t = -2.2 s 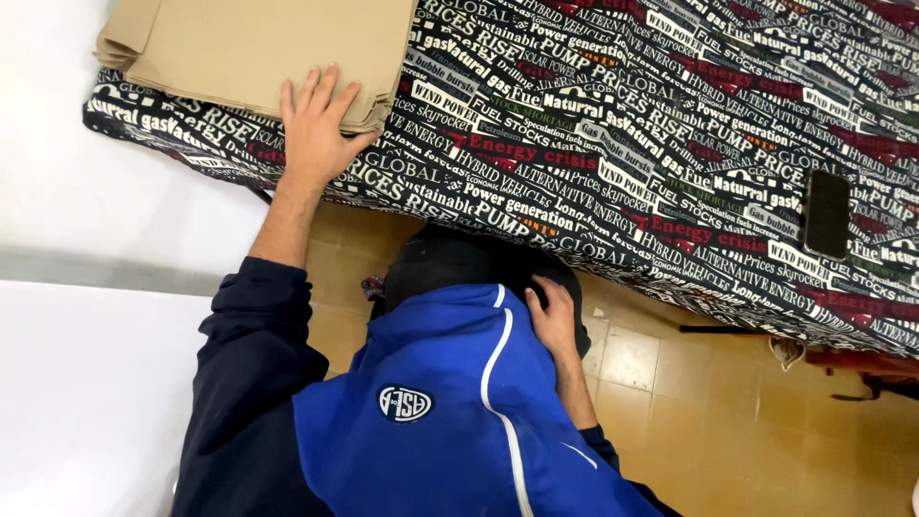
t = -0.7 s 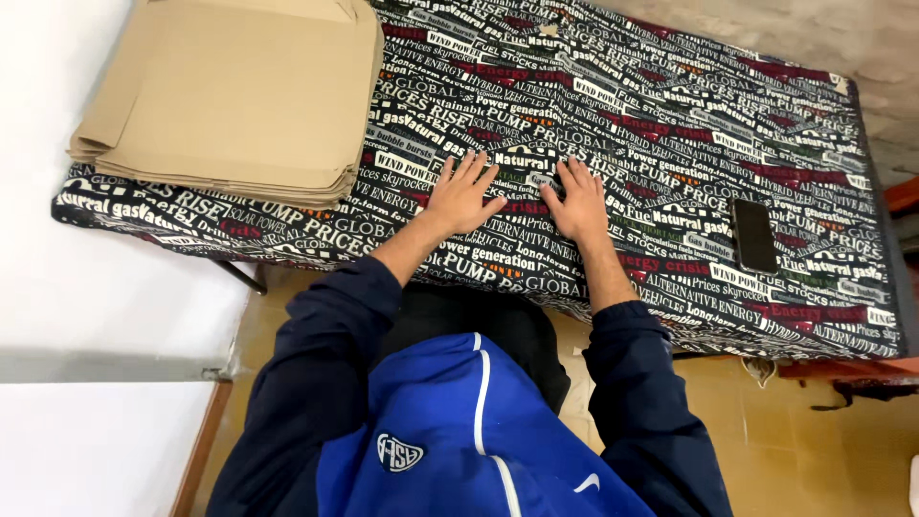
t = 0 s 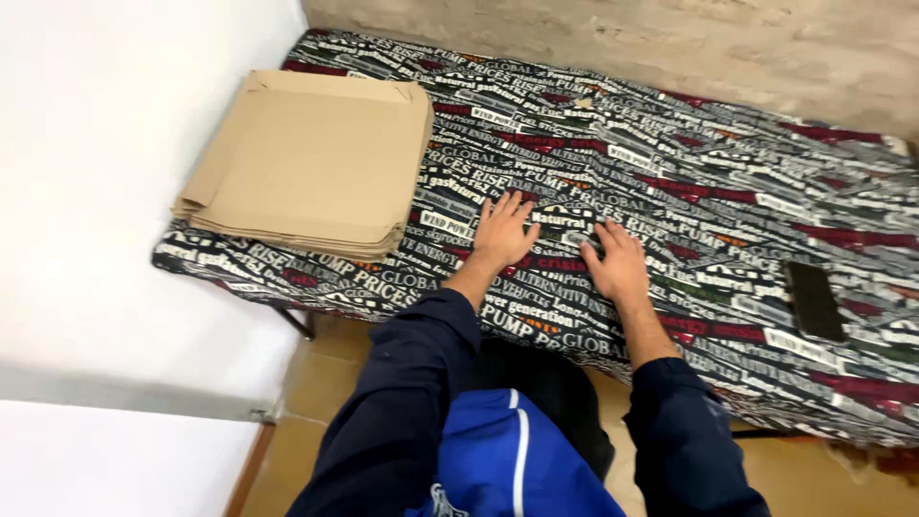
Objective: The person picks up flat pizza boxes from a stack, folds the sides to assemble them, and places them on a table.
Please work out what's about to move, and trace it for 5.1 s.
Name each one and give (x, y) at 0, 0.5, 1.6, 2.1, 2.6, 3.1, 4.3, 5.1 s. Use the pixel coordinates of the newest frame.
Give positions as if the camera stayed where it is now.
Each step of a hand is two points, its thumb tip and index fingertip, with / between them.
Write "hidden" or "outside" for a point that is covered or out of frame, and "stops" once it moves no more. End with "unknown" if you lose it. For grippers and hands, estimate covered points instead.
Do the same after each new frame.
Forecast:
brown cardboard pizza box: (309, 155) (309, 155) (309, 155) (309, 155) (309, 155) (339, 185) (521, 193) (555, 195)
left hand: (538, 224)/(531, 204) (542, 229)/(536, 208) (540, 228)/(535, 206) (543, 230)/(536, 206) (510, 301)/(508, 277) (388, 241)/(379, 231) (625, 243)/(631, 240) (511, 235)/(505, 222)
right hand: (582, 245)/(596, 225) (591, 252)/(604, 231) (593, 248)/(603, 229) (595, 245)/(606, 228) (605, 244)/(612, 233) (608, 245)/(611, 236) (604, 245)/(626, 220) (639, 246)/(643, 242)

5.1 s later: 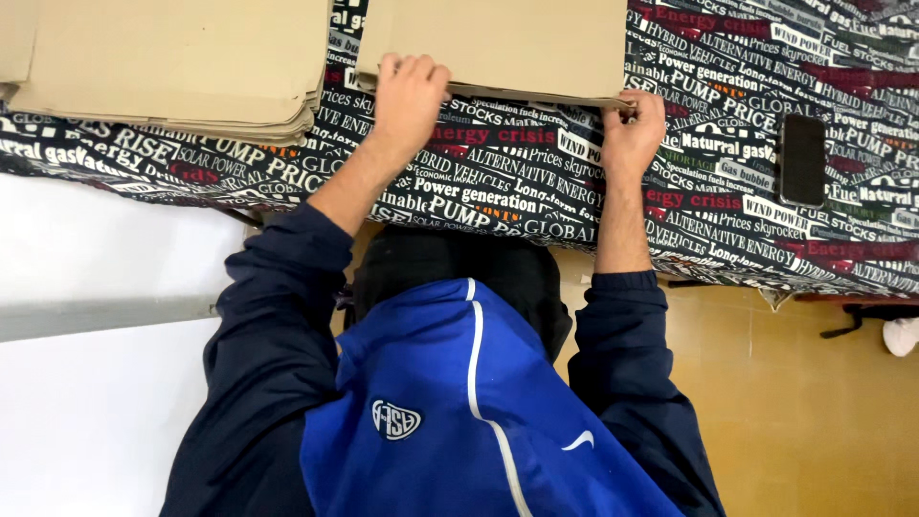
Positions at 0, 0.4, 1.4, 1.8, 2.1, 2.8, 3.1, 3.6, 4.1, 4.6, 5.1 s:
brown cardboard pizza box: (495, 43) (554, 35) (613, 43) (611, 45) (612, 48) (611, 44) stops
left hand: (457, 97)/(450, 78) (495, 81)/(512, 79) (503, 76)/(493, 65) (500, 71)/(492, 66) (498, 72)/(495, 65) (499, 76)/(500, 57) (503, 81)/(499, 64) (507, 85)/(497, 77) (506, 76)/(497, 53) (507, 84)/(498, 52) (522, 95)/(526, 54)
right hand: (613, 104)/(619, 98) (590, 104)/(611, 78) (603, 98)/(608, 74) (582, 101)/(614, 58) (580, 107)/(601, 76) (580, 107)/(611, 52) (582, 114)/(605, 74) (583, 108)/(603, 69) (569, 108)/(581, 67) (560, 106)/(557, 87) (561, 104)/(558, 90)

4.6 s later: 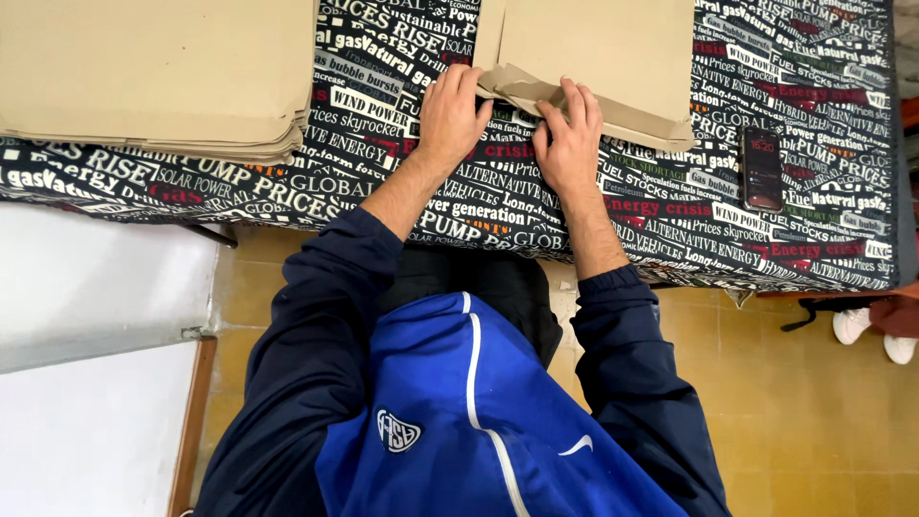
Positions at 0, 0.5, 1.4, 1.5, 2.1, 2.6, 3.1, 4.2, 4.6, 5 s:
brown cardboard pizza box: (589, 55) (593, 60) (593, 59) (594, 59) (595, 61) (595, 63) (598, 59) (545, 60) (556, 48) (567, 48)
left hand: (490, 101)/(481, 71) (505, 112)/(509, 73) (500, 91)/(496, 79) (503, 92)/(498, 79) (505, 96)/(504, 87) (508, 94)/(502, 91) (515, 106)/(517, 91) (462, 83)/(470, 73) (528, 122)/(534, 98) (445, 54)/(443, 42)
right hand: (543, 122)/(539, 104) (543, 120)/(541, 107) (550, 108)/(551, 106) (549, 107)/(551, 107) (547, 110)/(549, 112) (546, 109)/(547, 111) (541, 113)/(535, 100) (563, 154)/(556, 147) (573, 140)/(576, 119) (581, 117)/(573, 110)

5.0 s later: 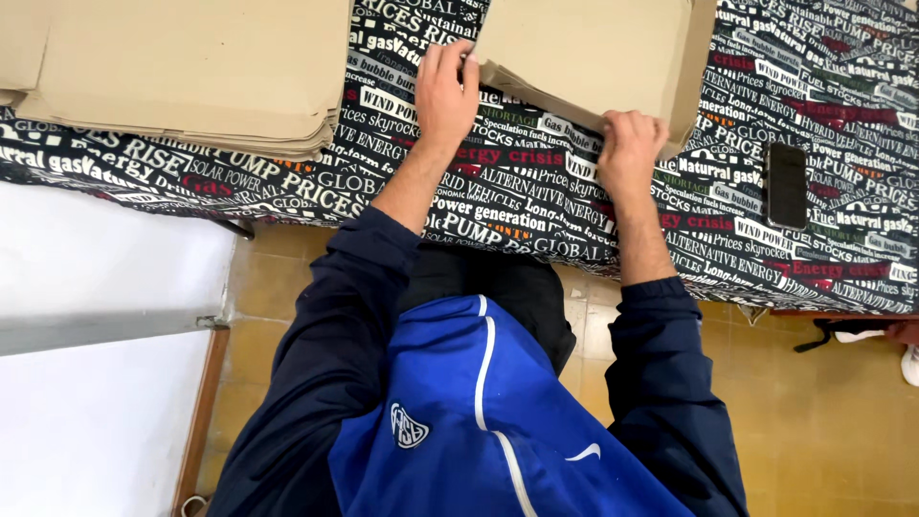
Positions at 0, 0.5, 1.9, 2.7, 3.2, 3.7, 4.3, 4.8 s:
brown cardboard pizza box: (596, 57) (617, 53) (628, 60) (552, 47) (598, 54) stops
left hand: (474, 59)/(474, 47) (511, 108)/(511, 104) (544, 106)/(542, 98) (494, 80)/(494, 67) (536, 104)/(546, 99) (491, 89)/(495, 72) (499, 83)/(498, 84) (498, 89)/(493, 86)
right hand: (606, 126)/(598, 119) (588, 116)/(596, 106) (571, 120)/(573, 106) (611, 109)/(605, 103) (595, 118)/(605, 99) (585, 121)/(586, 107) (579, 126)/(582, 116) (577, 130)/(581, 118)

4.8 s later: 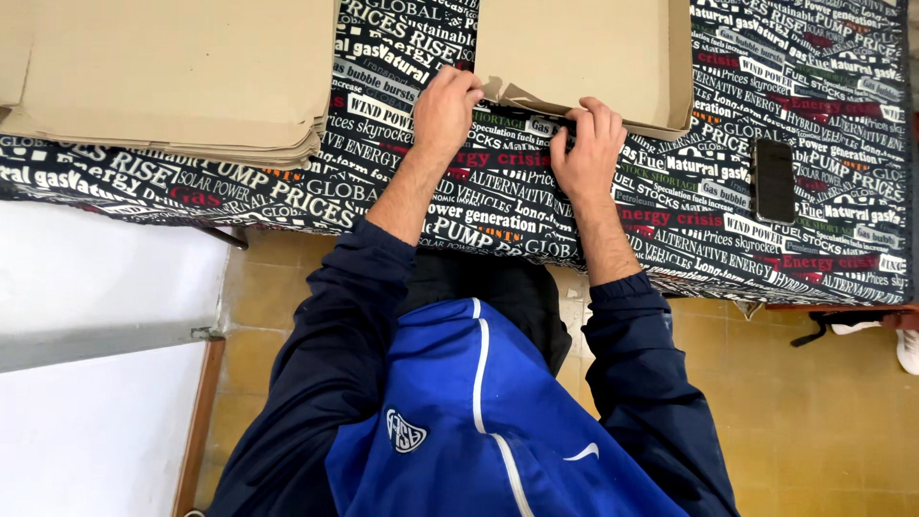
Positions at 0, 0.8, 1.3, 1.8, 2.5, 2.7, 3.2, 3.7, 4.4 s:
brown cardboard pizza box: (583, 55) (594, 56) (598, 53) (553, 46) (620, 35) (621, 39) (607, 53) stops
left hand: (484, 92)/(480, 88) (511, 94)/(523, 86) (490, 88)/(504, 48) (467, 78)/(460, 40) (515, 102)/(520, 93) (532, 115)/(541, 101) (515, 101)/(510, 106) (504, 104)/(509, 110) (503, 105)/(509, 106)
right hand: (564, 130)/(567, 118) (564, 131)/(569, 116) (566, 129)/(576, 98) (573, 125)/(573, 134) (586, 120)/(593, 95) (578, 122)/(577, 115) (569, 121)/(575, 110) (572, 124)/(569, 107) (573, 129)/(573, 115)

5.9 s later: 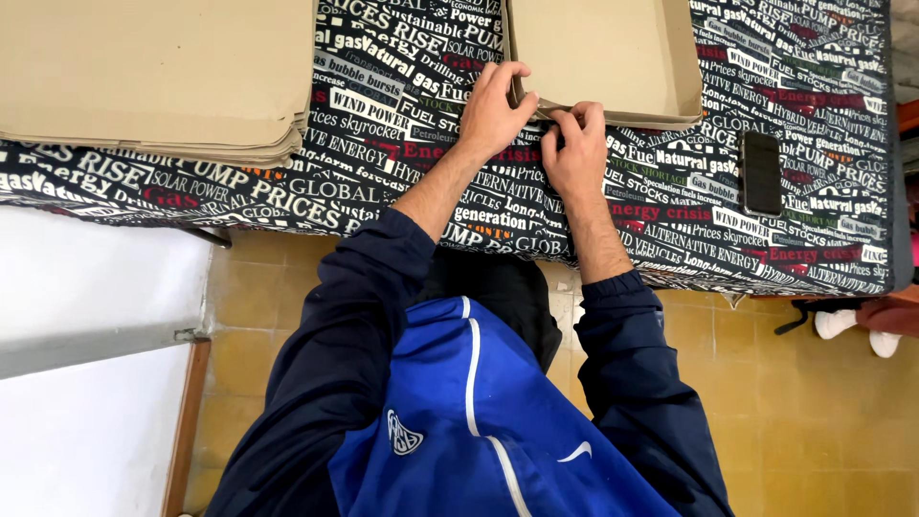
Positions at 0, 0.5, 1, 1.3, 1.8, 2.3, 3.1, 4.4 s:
brown cardboard pizza box: (603, 55) (598, 49) (603, 52) (601, 54) (599, 45) (601, 44) (619, 29) (605, 28)
left hand: (533, 95)/(528, 75) (499, 111)/(503, 105) (529, 108)/(524, 106) (530, 102)/(523, 105) (513, 103)/(520, 96) (513, 109)/(517, 99) (535, 117)/(526, 86) (525, 88)/(530, 69)
right hand: (556, 125)/(554, 112) (553, 116)/(555, 109) (557, 113)/(557, 107) (555, 115)/(556, 107) (571, 103)/(570, 100) (548, 105)/(534, 104) outside (680, 113)/(697, 115)

